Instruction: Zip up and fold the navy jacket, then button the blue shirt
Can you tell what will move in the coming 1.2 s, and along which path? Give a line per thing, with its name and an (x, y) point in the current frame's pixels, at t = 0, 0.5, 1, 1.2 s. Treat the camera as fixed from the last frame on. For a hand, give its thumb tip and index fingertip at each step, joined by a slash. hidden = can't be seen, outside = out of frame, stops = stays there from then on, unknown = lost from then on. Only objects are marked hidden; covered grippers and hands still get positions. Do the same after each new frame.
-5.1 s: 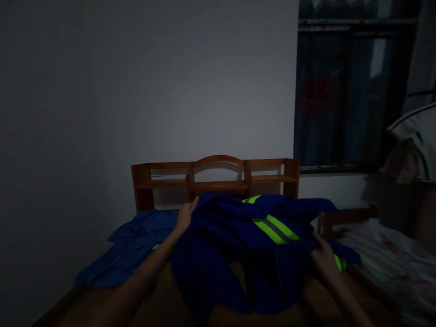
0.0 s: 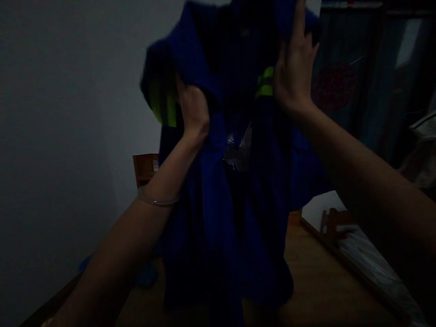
navy jacket with reflective stripes: (230, 163) (224, 186) (230, 278) (230, 274)
right hand: (301, 35)/(311, 7) (292, 82)/(323, 26) (250, 231)/(253, 222) (272, 247)/(272, 240)

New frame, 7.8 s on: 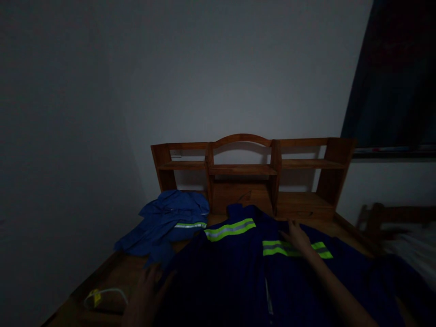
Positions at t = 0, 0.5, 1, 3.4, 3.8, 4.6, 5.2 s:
navy jacket with reflective stripes: (259, 277) (257, 265) (243, 245) (249, 269) (250, 263) (246, 256) (249, 259)
left hand: (171, 280)/(172, 268) (169, 222)/(168, 220) (189, 206)/(188, 201) (242, 241)/(239, 233) (237, 222)/(237, 215) (245, 231)/(240, 214) (247, 234)/(241, 214)
right hand: (282, 230)/(288, 220) (289, 220)/(289, 221) (267, 223)/(268, 213) (308, 267)/(304, 245) (260, 214)/(261, 215) (254, 228)/(247, 223) (255, 204)/(254, 201)

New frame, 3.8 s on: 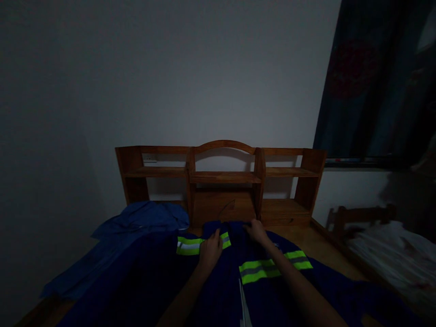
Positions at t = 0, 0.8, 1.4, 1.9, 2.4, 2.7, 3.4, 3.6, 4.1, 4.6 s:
navy jacket with reflective stripes: (235, 286) (230, 279) (234, 282) (233, 280) (234, 279) (236, 283) (236, 293) (238, 294) (241, 294) (242, 296)
left hand: (220, 237)/(220, 229) (229, 247)/(223, 227) (231, 251)/(225, 228) (232, 252)/(228, 243) (229, 250)/(228, 248) (232, 248)/(228, 247) (231, 247)/(231, 249) (233, 244)/(234, 245) stops
right hand: (245, 226)/(246, 227) (239, 244)/(231, 238) (240, 215)/(239, 211) (237, 234)/(235, 226) (242, 248)/(238, 249) (242, 249)/(237, 248) (239, 249)/(234, 247) (239, 248)/(238, 246) stops

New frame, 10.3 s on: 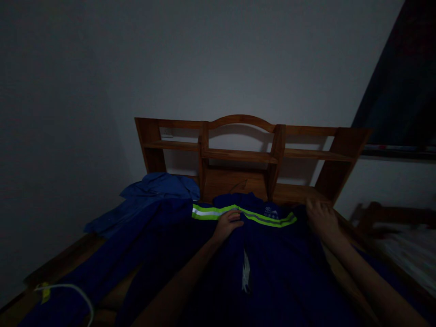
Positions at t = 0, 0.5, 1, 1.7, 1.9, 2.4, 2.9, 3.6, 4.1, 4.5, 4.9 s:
navy jacket with reflective stripes: (241, 263) (240, 265) (241, 264) (243, 268) (243, 270) (245, 272) (248, 263) (243, 265) (244, 268) stops
left hand: (243, 224)/(240, 213) (243, 223)/(241, 215) (238, 227)/(239, 224) (240, 221)/(240, 222) (246, 240)/(248, 239) (243, 255)/(241, 251) (246, 234)/(244, 232) (244, 245)/(246, 241) (247, 245)/(245, 239) (249, 243)/(245, 238) (247, 247)/(245, 238)
right hand: (312, 213)/(309, 202) (251, 262)/(251, 260) (255, 253)/(253, 252) (254, 257)/(251, 248) (257, 257)/(253, 252) (259, 258)/(253, 254) (262, 239)/(256, 234) (253, 242)/(249, 239) (251, 243)/(251, 240) (251, 249)/(251, 243) (250, 249)/(251, 244)

